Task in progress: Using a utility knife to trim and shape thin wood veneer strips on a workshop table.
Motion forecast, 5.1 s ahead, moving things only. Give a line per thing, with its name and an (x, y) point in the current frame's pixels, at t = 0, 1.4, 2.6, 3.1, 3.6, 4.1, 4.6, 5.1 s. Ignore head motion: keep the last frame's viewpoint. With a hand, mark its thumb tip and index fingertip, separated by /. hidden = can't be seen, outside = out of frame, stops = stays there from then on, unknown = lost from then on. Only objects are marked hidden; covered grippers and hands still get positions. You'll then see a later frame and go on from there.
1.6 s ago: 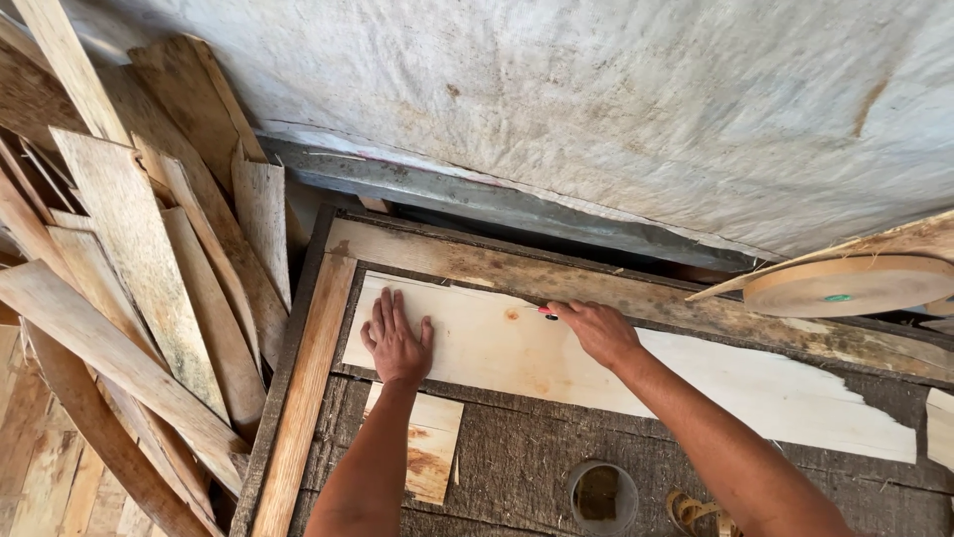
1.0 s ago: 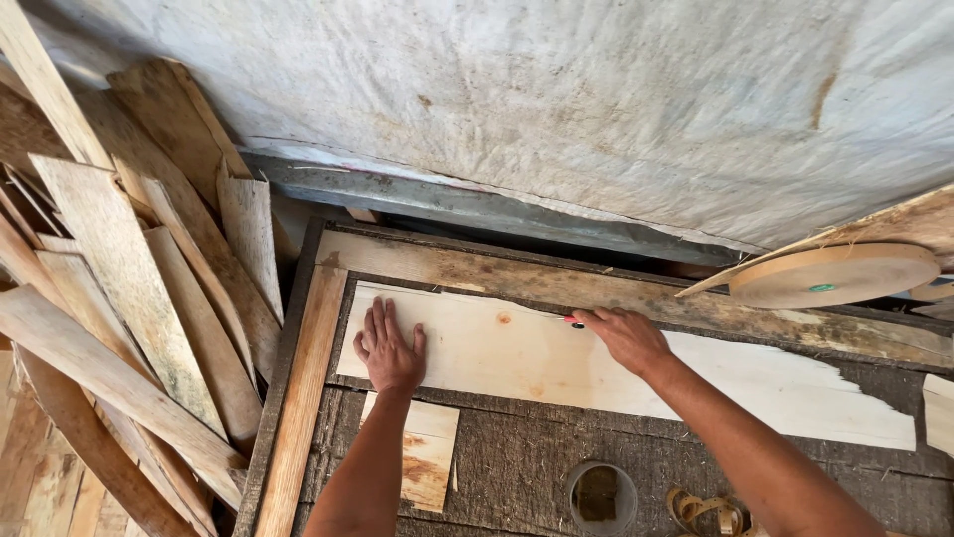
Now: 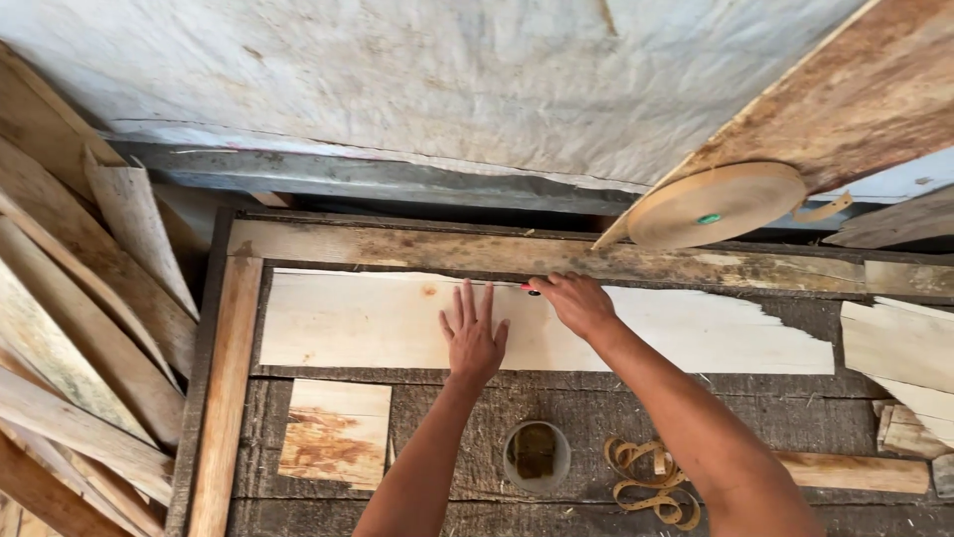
red utility knife: (531, 288) (589, 303) (705, 314) (744, 323) (655, 328) (677, 326) stops
left hand: (505, 321)/(490, 284) (512, 329)/(479, 290) (512, 327)/(481, 286) (512, 326)/(479, 285) (509, 325)/(475, 287) (469, 332)/(429, 298) (458, 345)/(413, 298) (452, 342)/(413, 294)
right hand: (563, 294)/(535, 278) (642, 308)/(606, 291) (773, 327)/(731, 303) (801, 336)/(771, 310) (684, 337)/(678, 320) (609, 318)/(605, 302) (429, 281)/(429, 264) (422, 276)/(428, 276)

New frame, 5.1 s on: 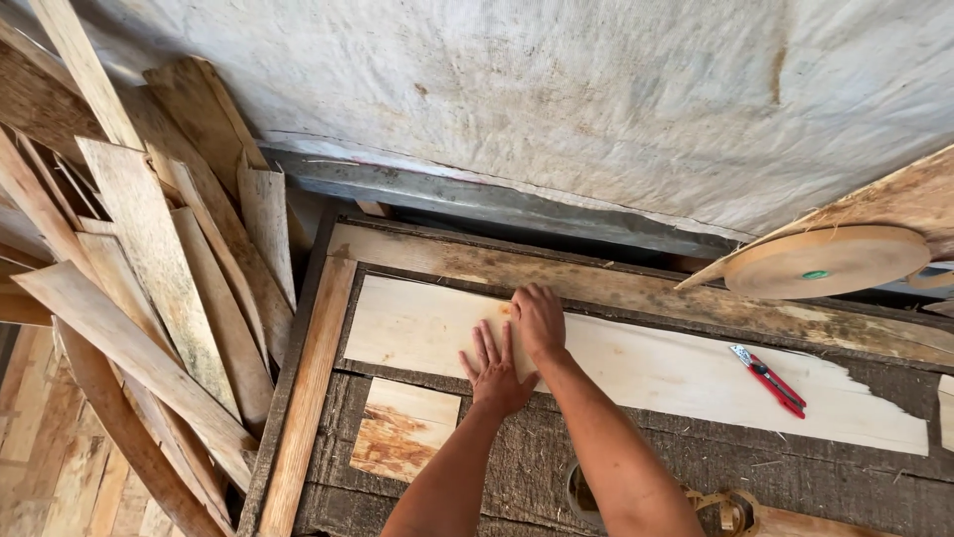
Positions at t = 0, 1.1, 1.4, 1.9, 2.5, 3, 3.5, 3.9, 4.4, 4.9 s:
red utility knife: (769, 380) (769, 380) (769, 380) (769, 380) (769, 380) (770, 396) (697, 346) (598, 334) (588, 363) (588, 365)
long pale veneer sheet: (611, 361) (611, 361) (611, 361) (611, 361) (611, 361) (611, 361) (611, 361) (611, 361) (613, 340) (617, 340)
thin veneer offcut sliver: (563, 310) (563, 276) (589, 257) hidden hidden hidden hidden hidden hidden hidden
left hand: (540, 375)/(504, 323) (544, 376)/(507, 323) (544, 374)/(505, 323) (546, 375)/(508, 323) (543, 376)/(504, 323) (543, 380)/(500, 320) (547, 394)/(506, 319) (545, 381)/(508, 319) stops
right hand: (514, 305)/(520, 305) (531, 284)/(528, 276) (548, 252)/(547, 242) (551, 296)/(553, 275) (714, 359)/(745, 335) (728, 367)/(751, 348) (700, 360)/(712, 346) (602, 348)/(611, 330) (577, 388)/(596, 349) (575, 384)/(598, 344)

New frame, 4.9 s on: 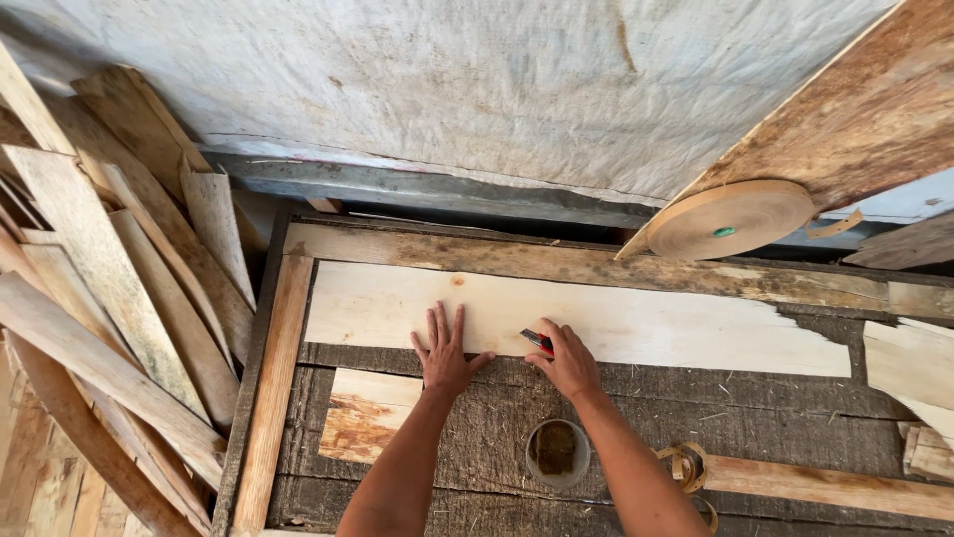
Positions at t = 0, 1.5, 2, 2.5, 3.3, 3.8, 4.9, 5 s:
red utility knife: (543, 343) (539, 351) (539, 349) (543, 328) (515, 326) (514, 325) (525, 380) (525, 408)
left hand: (497, 357)/(458, 304) (493, 358)/(464, 303) (489, 356)/(460, 303) (483, 354)/(457, 305) (484, 350)/(451, 306) (484, 345)/(453, 304) (480, 394)/(465, 364) (477, 415)/(471, 398)
right hand: (525, 359)/(545, 320) (525, 360)/(550, 320) (526, 361)/(548, 320) (534, 338)/(548, 316) (522, 337)/(518, 316) (521, 336)/(519, 318) (523, 387)/(528, 366) (517, 416)/(527, 400)

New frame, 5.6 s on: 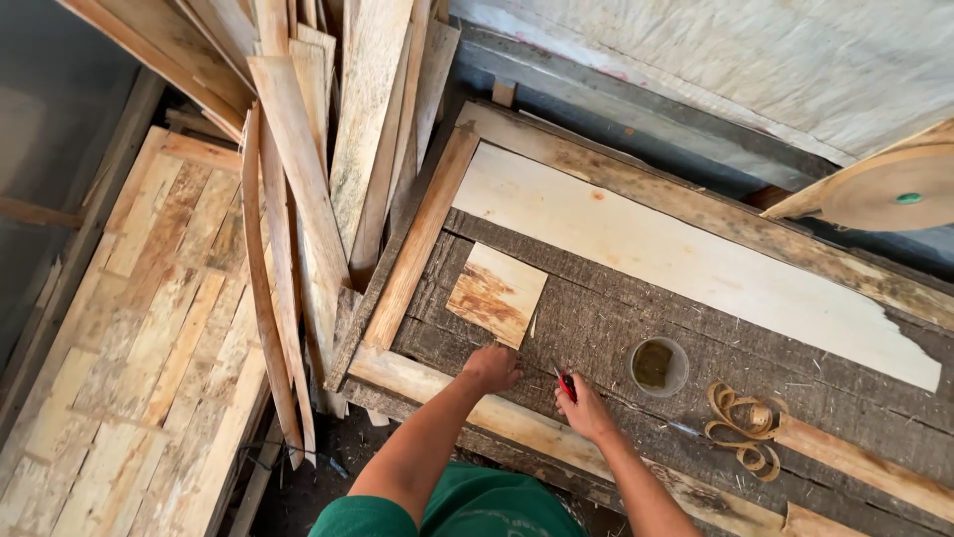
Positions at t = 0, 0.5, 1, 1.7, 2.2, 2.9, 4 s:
red utility knife: (566, 386) (559, 396) (554, 398) (563, 353) (611, 273) (598, 254) (627, 261)
long pale veneer sheet: (678, 258) (678, 258) (678, 258) (678, 258) (678, 258) (663, 242) (675, 252)
left hand: (521, 373)/(507, 370) (502, 406)/(488, 392) (499, 401)/(490, 389) (481, 301)/(476, 284) (486, 239)/(469, 210) (480, 226)/(469, 201) (494, 239)/(481, 207)
right hand: (557, 388)/(562, 387) (549, 402)/(557, 397) (542, 405)/(555, 400) (547, 358)/(562, 358) (598, 280)/(610, 279) (594, 265)/(603, 252) (618, 271)/(634, 261)

